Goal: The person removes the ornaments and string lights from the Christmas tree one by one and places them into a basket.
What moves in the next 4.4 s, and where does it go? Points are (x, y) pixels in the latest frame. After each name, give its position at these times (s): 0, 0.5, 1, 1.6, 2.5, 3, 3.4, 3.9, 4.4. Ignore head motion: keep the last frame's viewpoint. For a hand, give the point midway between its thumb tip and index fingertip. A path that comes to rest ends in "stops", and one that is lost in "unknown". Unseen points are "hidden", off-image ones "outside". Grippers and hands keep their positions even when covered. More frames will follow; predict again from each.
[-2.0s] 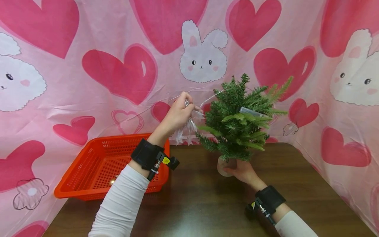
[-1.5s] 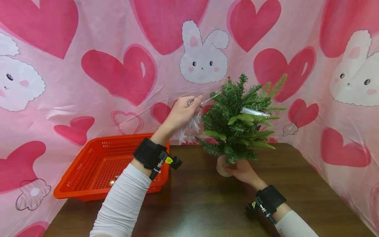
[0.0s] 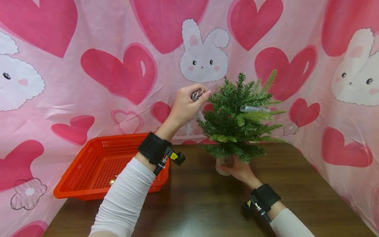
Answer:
star string lights: (194, 113) (191, 106) (190, 106) (193, 105) (191, 111) (191, 107) (189, 105) stops
left hand: (210, 93) (197, 87) (194, 85) (195, 82) (207, 90) (199, 79) (193, 78) (194, 76) (196, 75)

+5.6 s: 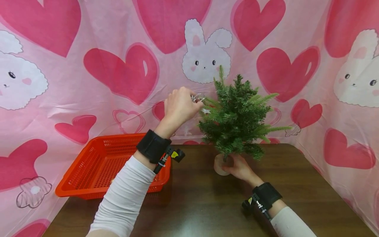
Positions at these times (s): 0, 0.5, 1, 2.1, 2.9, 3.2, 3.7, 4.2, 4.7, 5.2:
star string lights: hidden (192, 115) (182, 111) (179, 113) (179, 113) (178, 115) (179, 117) (179, 122) (179, 122) (180, 127)

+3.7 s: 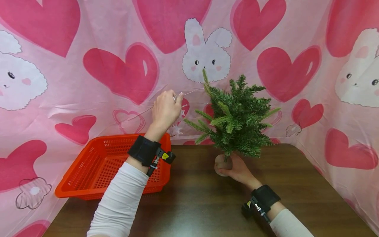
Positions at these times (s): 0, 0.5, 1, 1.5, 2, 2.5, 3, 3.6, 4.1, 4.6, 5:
star string lights: (179, 116) (180, 121) (180, 120) (180, 126) (180, 127) (181, 124) (183, 120) (190, 114) (196, 107) (197, 108) (193, 114)
left hand: (179, 100) (189, 110) (184, 105) (186, 107) (189, 111) (188, 108) (191, 98) (194, 92) (197, 87) (199, 91) (199, 98)

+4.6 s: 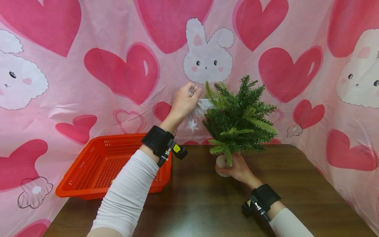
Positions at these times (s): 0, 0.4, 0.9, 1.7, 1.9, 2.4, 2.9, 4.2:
star string lights: (197, 108) (194, 114) (184, 119) (154, 133) (145, 137) (136, 142) (131, 148) (135, 162)
left hand: (200, 91) (199, 98) (190, 102) (157, 119) (150, 122) (140, 127) (135, 136) (142, 154)

